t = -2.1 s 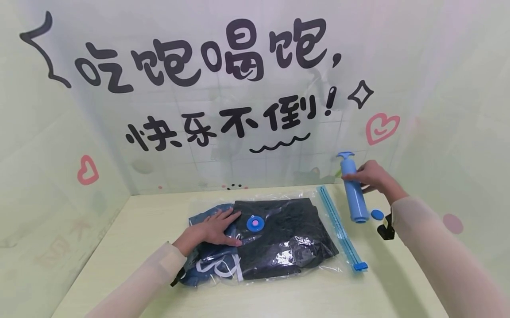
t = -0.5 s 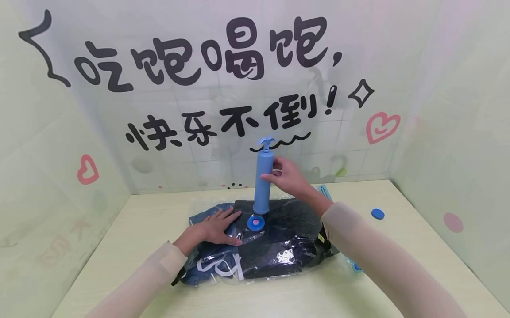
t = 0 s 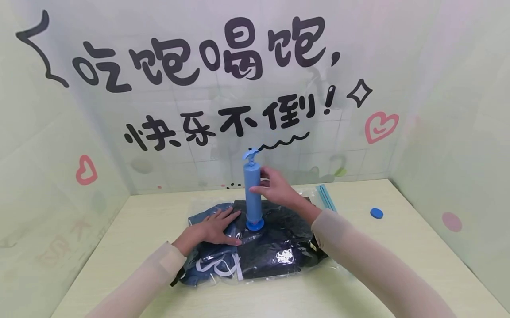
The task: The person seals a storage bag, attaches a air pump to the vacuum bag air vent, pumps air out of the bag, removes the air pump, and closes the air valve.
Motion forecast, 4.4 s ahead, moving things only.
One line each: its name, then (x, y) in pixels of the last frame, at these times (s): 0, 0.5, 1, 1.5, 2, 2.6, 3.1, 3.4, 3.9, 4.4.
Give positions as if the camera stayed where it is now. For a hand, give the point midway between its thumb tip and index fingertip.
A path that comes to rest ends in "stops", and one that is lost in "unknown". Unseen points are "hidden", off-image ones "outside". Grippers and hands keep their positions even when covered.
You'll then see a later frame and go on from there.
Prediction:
right hand: (244, 180) (244, 188) (244, 196) (243, 196) (251, 193) (243, 197) (240, 185) (243, 178) (242, 183) (245, 185)

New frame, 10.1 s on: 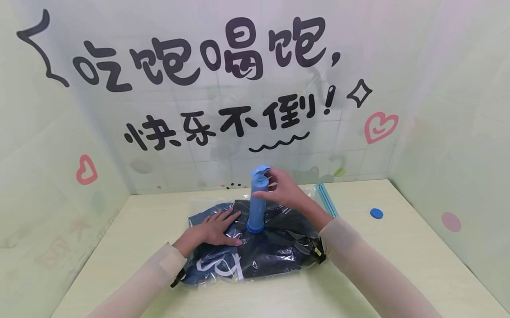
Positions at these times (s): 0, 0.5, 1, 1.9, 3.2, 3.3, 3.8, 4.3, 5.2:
right hand: (247, 185) (246, 185) (244, 183) (247, 185) (248, 185) (249, 185) (246, 175) (247, 173) (252, 154)

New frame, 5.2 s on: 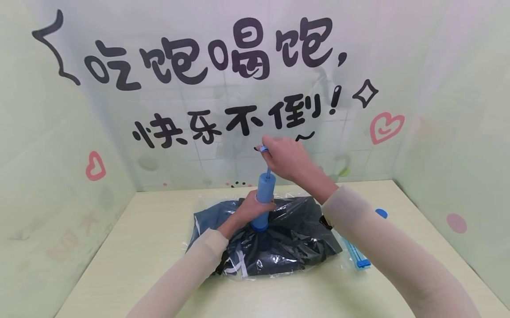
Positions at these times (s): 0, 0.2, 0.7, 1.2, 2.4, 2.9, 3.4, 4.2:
right hand: (258, 153) (257, 159) (255, 172) (255, 172) (258, 166) (256, 173) (256, 173) (261, 162)

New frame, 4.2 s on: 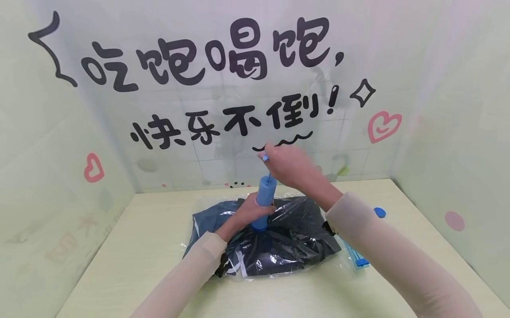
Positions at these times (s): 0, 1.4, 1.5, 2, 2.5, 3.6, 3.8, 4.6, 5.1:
right hand: (259, 162) (259, 155) (259, 156) (254, 171) (254, 174) (257, 159) (255, 166) (254, 176) (255, 166)

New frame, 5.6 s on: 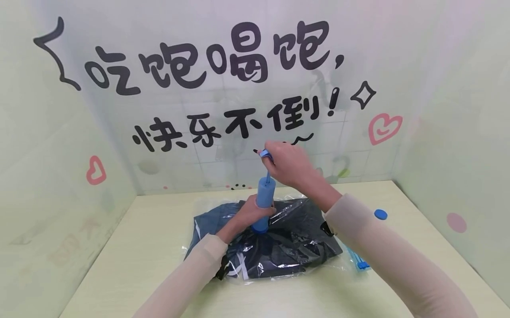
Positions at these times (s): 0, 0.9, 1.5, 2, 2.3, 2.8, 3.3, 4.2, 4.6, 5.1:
right hand: (259, 158) (260, 178) (259, 170) (261, 159) (259, 172) (261, 179) (263, 165) (260, 172) (260, 178) (258, 165)

